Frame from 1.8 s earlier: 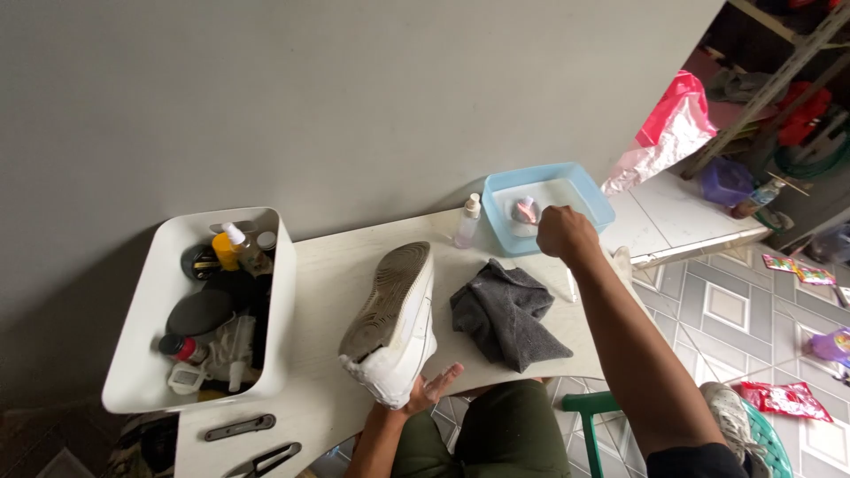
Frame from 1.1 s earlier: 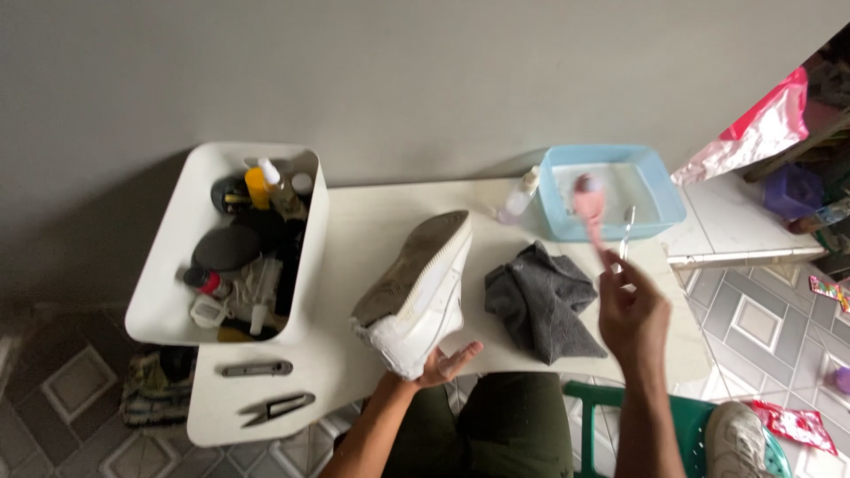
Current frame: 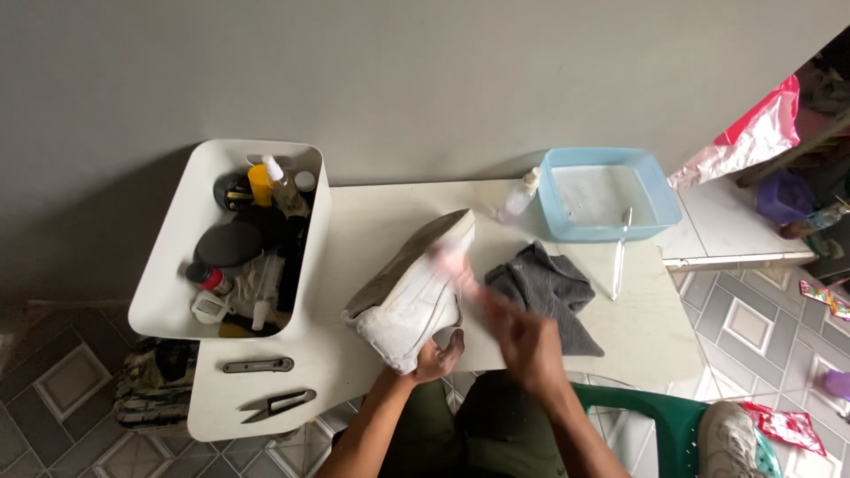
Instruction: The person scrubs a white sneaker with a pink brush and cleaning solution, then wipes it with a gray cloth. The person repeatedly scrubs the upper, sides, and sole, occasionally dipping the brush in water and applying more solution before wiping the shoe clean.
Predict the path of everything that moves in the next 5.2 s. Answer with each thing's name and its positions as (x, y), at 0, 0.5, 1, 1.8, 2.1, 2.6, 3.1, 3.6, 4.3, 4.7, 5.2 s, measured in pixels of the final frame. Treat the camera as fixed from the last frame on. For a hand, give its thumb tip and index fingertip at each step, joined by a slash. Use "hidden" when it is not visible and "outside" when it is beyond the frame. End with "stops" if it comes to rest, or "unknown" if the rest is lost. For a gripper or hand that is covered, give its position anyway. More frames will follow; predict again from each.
pink brush: (470, 285) (428, 364) (482, 332) (477, 322) (478, 293) (453, 314) (466, 307) (484, 275) (446, 329) (470, 298) (454, 308)
left hand: (444, 332)/(459, 337) (427, 336)/(464, 338) (446, 338)/(465, 341) (425, 332)/(458, 341) (426, 330)/(457, 336) (425, 331)/(457, 338) (428, 330)/(460, 336) (427, 331)/(457, 329) (433, 333)/(460, 339) (436, 359)/(464, 354) (420, 330)/(454, 344)
right hand: (489, 330)/(478, 305) (465, 372)/(452, 369) (499, 358)/(487, 339) (493, 359)/(488, 336) (496, 336)/(489, 321) (477, 327)/(469, 323) (494, 319)/(482, 305) (494, 311)/(485, 308) (479, 338)/(468, 330) (490, 316)/(490, 328) (486, 321)/(496, 337)

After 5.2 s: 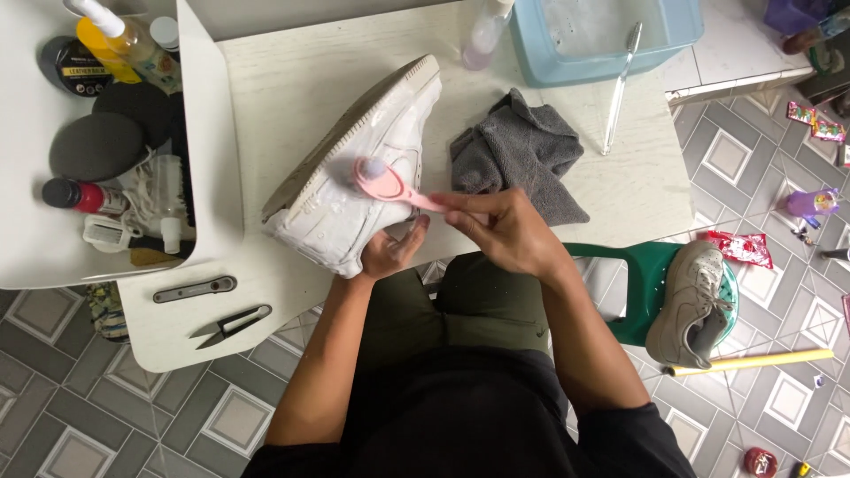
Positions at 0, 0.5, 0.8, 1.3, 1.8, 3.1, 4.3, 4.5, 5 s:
pink brush: (412, 197) (425, 173) (418, 202) (427, 197) (441, 177) (405, 190) (420, 193) (411, 215) (425, 201)
left hand: (388, 211)/(426, 223) (410, 225)/(431, 226) (401, 222)/(428, 222) (393, 223)/(404, 203) (390, 225)/(384, 227) (427, 217)/(436, 209) (418, 223)/(425, 211) (414, 223)/(423, 217) (364, 216)/(370, 177)
right hand: (454, 208)/(468, 226) (458, 203)/(445, 185) (447, 221)/(433, 204) (456, 231)/(442, 224) (462, 222)/(457, 201) (446, 204)/(435, 174) (452, 222)/(436, 207) (446, 226)/(433, 202) (453, 232)/(445, 207)

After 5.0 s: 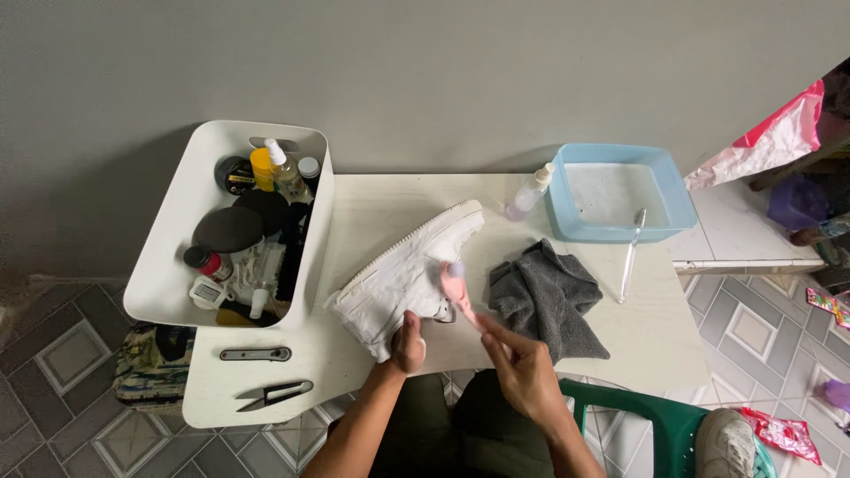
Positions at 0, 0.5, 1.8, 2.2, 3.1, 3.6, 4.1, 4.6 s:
pink brush: (466, 308) (470, 298) (480, 245) (441, 281) (403, 321) (396, 340) (436, 319) (454, 293)
left hand: (409, 314)/(418, 283) (396, 306)/(424, 278) (414, 297)/(430, 315) (414, 294)/(433, 307) (452, 313)/(453, 329) (455, 316)/(448, 311) (454, 311)/(440, 342) (456, 312)/(445, 285)
right hand: (486, 337)/(481, 316) (483, 331)/(480, 317) (491, 287)/(481, 267) (474, 293)/(464, 277) (435, 335)/(421, 316) (439, 338)/(414, 324) (476, 323)/(464, 305) (482, 316)/(472, 293)

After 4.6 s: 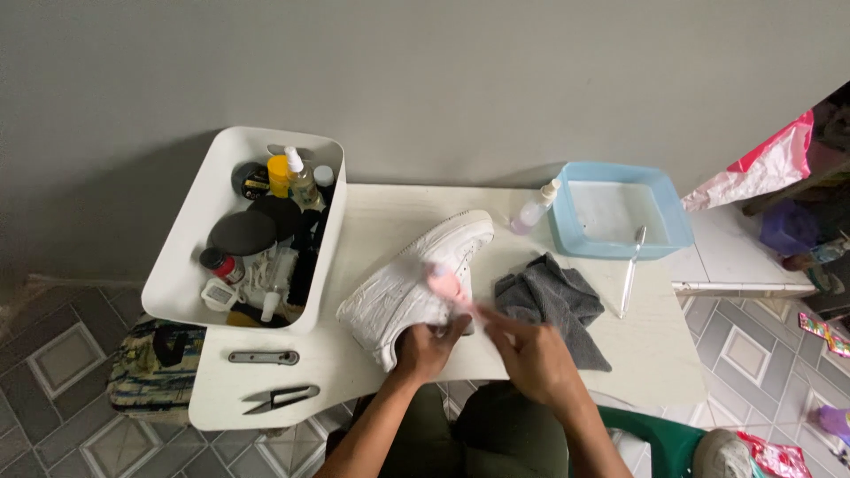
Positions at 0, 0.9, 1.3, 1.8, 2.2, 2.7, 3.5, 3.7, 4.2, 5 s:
pink brush: (466, 304) (468, 263) (499, 240) (507, 249) (472, 280) (485, 281) (486, 302) (499, 287) (497, 291) (497, 285)
left hand: (466, 323)/(455, 297) (467, 322)/(459, 314) (468, 322)/(465, 318) (468, 325)/(459, 323) (469, 324)/(462, 312) (463, 332)/(457, 321) (466, 328)/(466, 328) (459, 332)/(455, 336) (461, 325)/(440, 352) (457, 328)/(455, 340)
right hand: (493, 327)/(484, 304) (497, 280)/(489, 263) (516, 266)/(509, 249) (514, 285)/(507, 268) (498, 302)/(490, 281) (501, 309)/(495, 291) (505, 325)/(496, 310) stops

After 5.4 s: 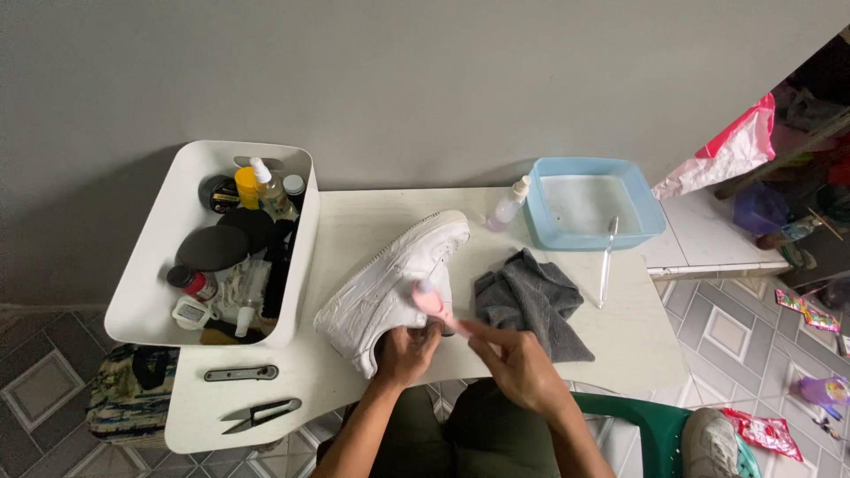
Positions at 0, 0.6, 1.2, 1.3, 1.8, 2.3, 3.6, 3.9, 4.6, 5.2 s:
pink brush: (450, 319) (461, 301) (445, 307) (426, 323) (404, 342) (425, 309) (466, 260) (467, 255) (426, 261) (424, 239)
left hand: (441, 325)/(440, 321) (442, 323)/(437, 305) (441, 318)/(433, 335) (440, 320)/(437, 316) (443, 323)/(438, 326) (442, 324)/(426, 340) (442, 325)/(435, 333) (442, 310)/(436, 311) (448, 322)/(436, 341) (441, 328)/(436, 329)
right hand: (473, 341)/(459, 321) (477, 336)/(470, 312) (468, 343)/(461, 314) (454, 357)/(442, 326) (436, 372)/(422, 347) (449, 351)/(435, 325) (483, 292)/(472, 276) (487, 283)/(481, 272) (461, 261)/(456, 263) (445, 262)/(438, 262)

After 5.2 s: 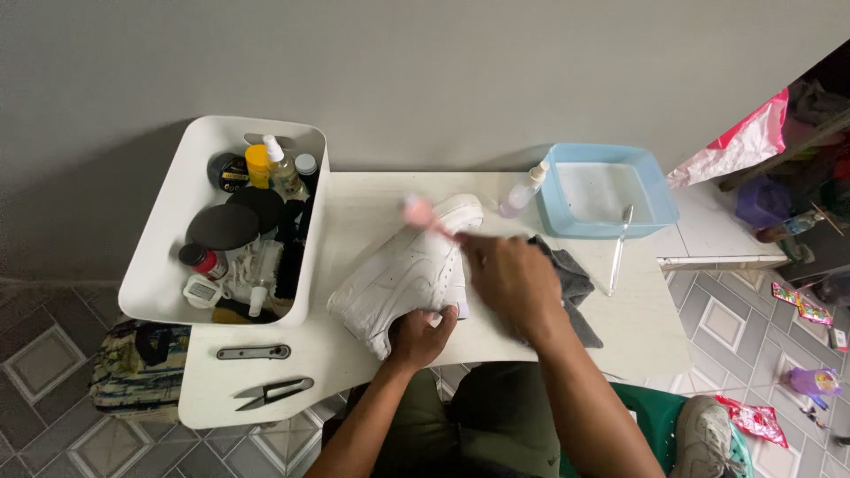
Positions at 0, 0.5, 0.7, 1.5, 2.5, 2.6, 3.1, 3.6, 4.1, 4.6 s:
pink brush: (441, 228) (401, 282) (383, 300) (368, 303) (492, 237) (448, 273) (466, 265) (489, 233) (486, 234) (496, 229)
left hand: (451, 318)/(445, 319) (446, 324)/(439, 339) (447, 326)/(440, 339) (447, 317)/(439, 333) (448, 319)/(444, 323) (450, 319)/(444, 325) (455, 313)/(446, 314) (456, 312)/(435, 337) (456, 314)/(442, 325) (456, 313)/(440, 339)
right hand: (463, 252)/(454, 252) (441, 286)/(431, 289) (434, 296)/(421, 300) (420, 310)/(407, 312) (505, 274)/(498, 255) (484, 287)/(477, 269) (488, 289)/(480, 267) (505, 264)/(498, 246) (500, 258)/(494, 243) (507, 260)/(501, 244)

